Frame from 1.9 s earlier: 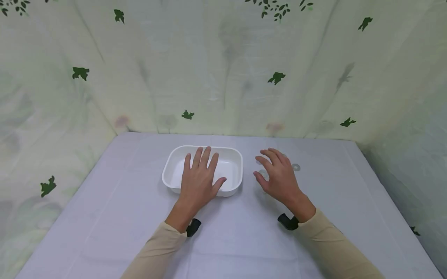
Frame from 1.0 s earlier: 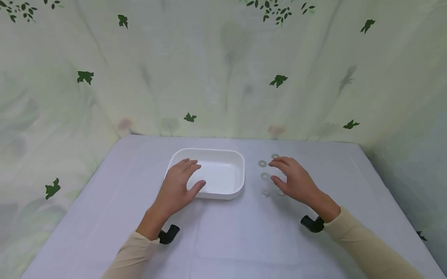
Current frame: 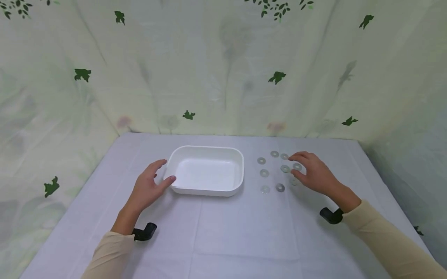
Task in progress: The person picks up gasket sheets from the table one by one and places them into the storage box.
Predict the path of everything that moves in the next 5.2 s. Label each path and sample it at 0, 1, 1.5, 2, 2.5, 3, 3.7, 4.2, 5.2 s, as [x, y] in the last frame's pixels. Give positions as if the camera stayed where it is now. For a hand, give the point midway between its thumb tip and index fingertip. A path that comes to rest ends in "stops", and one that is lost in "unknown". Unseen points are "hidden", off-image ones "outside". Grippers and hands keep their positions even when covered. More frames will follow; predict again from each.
silver ring gasket: [298, 167] [298, 167] [297, 166] [298, 167] [300, 166] [298, 166] [286, 151] [254, 140] [206, 153]
right hand: [284, 166] [298, 161] [290, 166] [289, 168] [291, 167] [291, 167] [277, 152] [246, 143] [198, 156]

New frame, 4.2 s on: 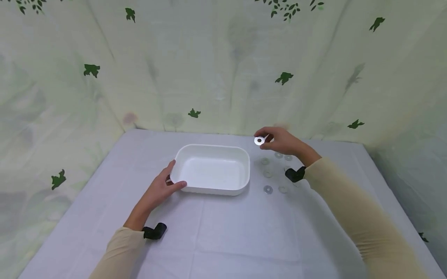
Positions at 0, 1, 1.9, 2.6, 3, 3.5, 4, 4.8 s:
silver ring gasket: [259, 140] [212, 152] [211, 161] [209, 162] [211, 174] stops
right hand: [251, 142] [203, 154] [203, 164] [202, 164] [209, 157] [250, 146] [275, 147] [272, 156]

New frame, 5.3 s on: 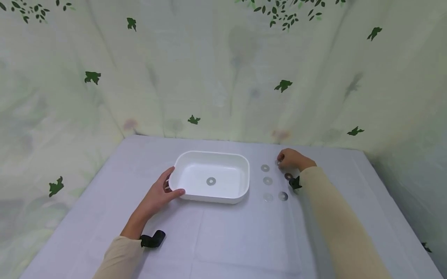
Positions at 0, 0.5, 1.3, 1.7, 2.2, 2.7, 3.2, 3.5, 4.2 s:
silver ring gasket: [279, 162] [278, 162] [277, 160] [274, 152] [250, 155] [234, 160] [220, 165] stops
right hand: [272, 163] [273, 163] [270, 160] [266, 153] [243, 155] [226, 161] [213, 166] stops

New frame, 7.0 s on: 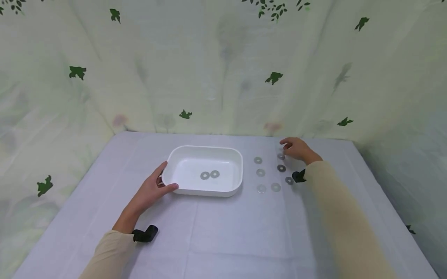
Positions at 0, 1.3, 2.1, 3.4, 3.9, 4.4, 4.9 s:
silver ring gasket: [281, 157] [282, 155] [280, 154] [258, 139] [240, 142] [225, 151] [220, 155]
right hand: [275, 148] [275, 156] [273, 155] [251, 140] [233, 144] [218, 153] [213, 157]

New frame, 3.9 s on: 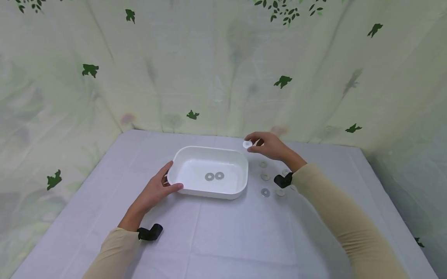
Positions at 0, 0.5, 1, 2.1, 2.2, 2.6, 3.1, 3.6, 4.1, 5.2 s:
silver ring gasket: [247, 144] [232, 153] [227, 156] [229, 155] [229, 155] [233, 164] [237, 175] stops
right hand: [240, 146] [224, 154] [220, 158] [222, 156] [222, 156] [222, 155] [240, 148] [267, 156] [283, 166] [279, 171]

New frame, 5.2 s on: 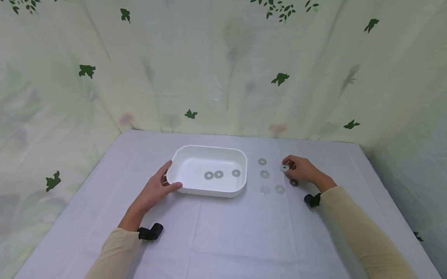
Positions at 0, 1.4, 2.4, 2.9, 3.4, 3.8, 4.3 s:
silver ring gasket: [284, 167] [280, 156] [254, 143] [238, 144] [232, 147] [230, 147] [228, 149]
right hand: [278, 169] [271, 156] [245, 144] [231, 145] [224, 149] [223, 149] [221, 151]

